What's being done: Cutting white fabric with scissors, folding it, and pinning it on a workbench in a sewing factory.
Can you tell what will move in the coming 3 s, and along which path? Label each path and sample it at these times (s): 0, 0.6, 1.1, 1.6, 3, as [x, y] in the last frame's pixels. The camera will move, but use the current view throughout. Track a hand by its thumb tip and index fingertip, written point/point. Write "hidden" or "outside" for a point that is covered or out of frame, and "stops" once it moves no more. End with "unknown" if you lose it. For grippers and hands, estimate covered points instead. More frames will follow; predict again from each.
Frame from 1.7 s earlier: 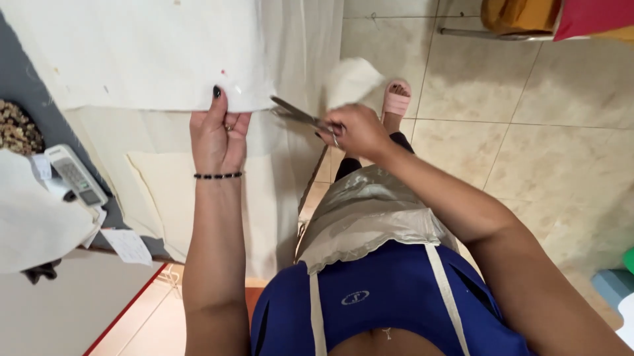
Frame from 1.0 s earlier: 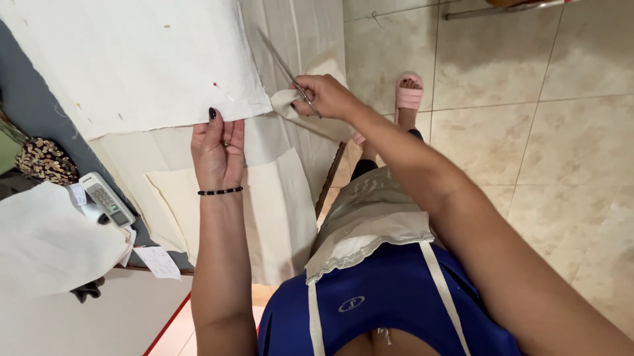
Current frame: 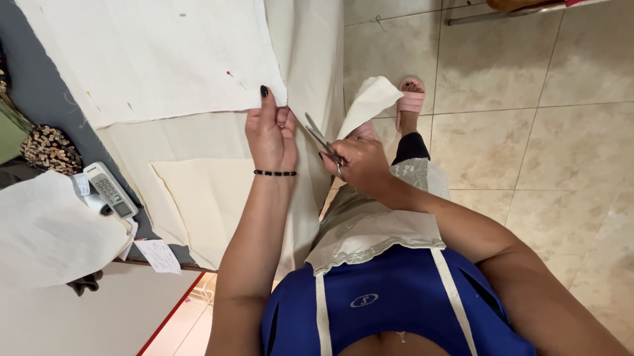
metal scissors: [325, 144] [316, 161] [301, 143] [372, 121] outside
white rectangular fabric piece with pins: [163, 51] [163, 52] [161, 51] [135, 29] [150, 28]
large cream fabric sheet: [223, 143] [222, 141] [218, 139] [199, 140] [220, 128]
left hand: [266, 89]/[269, 104] [263, 89]/[263, 111] [264, 87]/[265, 111] [263, 85]/[271, 86] [275, 78]/[296, 82]
right hand: [322, 154]/[336, 161] [318, 182]/[321, 197] [300, 161]/[310, 184] [372, 143]/[383, 144] outside

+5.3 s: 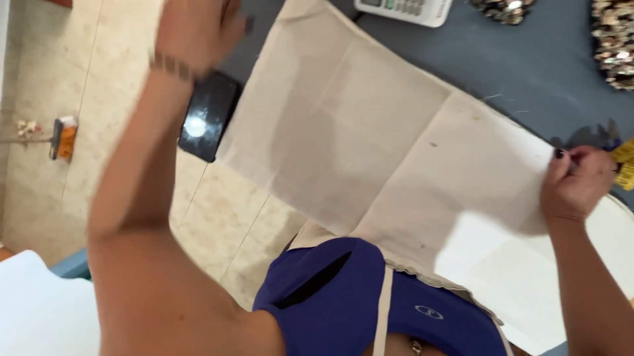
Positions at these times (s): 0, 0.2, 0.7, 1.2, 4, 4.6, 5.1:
white rectangular fabric piece with pins: [471, 203] [461, 204] [457, 206] [465, 203] [506, 105] [507, 120] [489, 143]
large cream fabric sheet: [332, 129] [337, 133] [336, 130] [338, 133] [352, 149] [342, 162] [316, 119]
black smartphone: [210, 117] [212, 107] [216, 81] outside hidden hidden hidden
left hand: [234, 56]/[228, 36] [236, 141]/[195, 95] [232, 106]/[188, 69] outside [265, 46]/outside [185, 149]/[194, 152] unknown
right hand: [563, 150]/[569, 153] [567, 149]/[573, 152] [562, 149]/[570, 152] [558, 153]/[564, 154] [577, 200]/[575, 197] [532, 236]/[535, 233] [514, 264]/[513, 264]

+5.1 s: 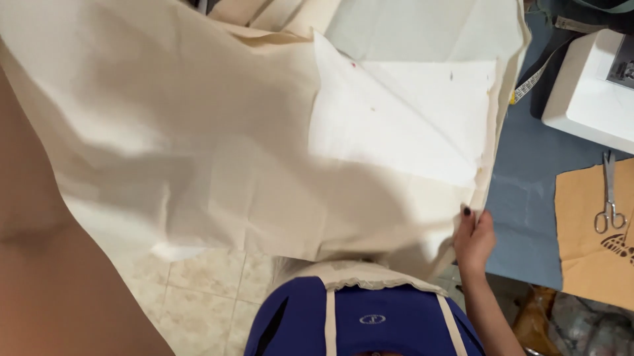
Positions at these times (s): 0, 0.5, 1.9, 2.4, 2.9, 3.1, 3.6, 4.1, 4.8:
white rectangular fabric piece with pins: [401, 117] [389, 139] [384, 100] [386, 106] [376, 128] [377, 134] [380, 142] [364, 152] [398, 163]
large cream fabric sheet: [258, 143] [261, 113] [263, 129] [274, 138] [311, 190] [318, 192] [332, 199] [320, 203] [352, 216]
right hand: [469, 213]/[470, 215] [460, 230]/[468, 233] [506, 101]/[509, 89] unknown

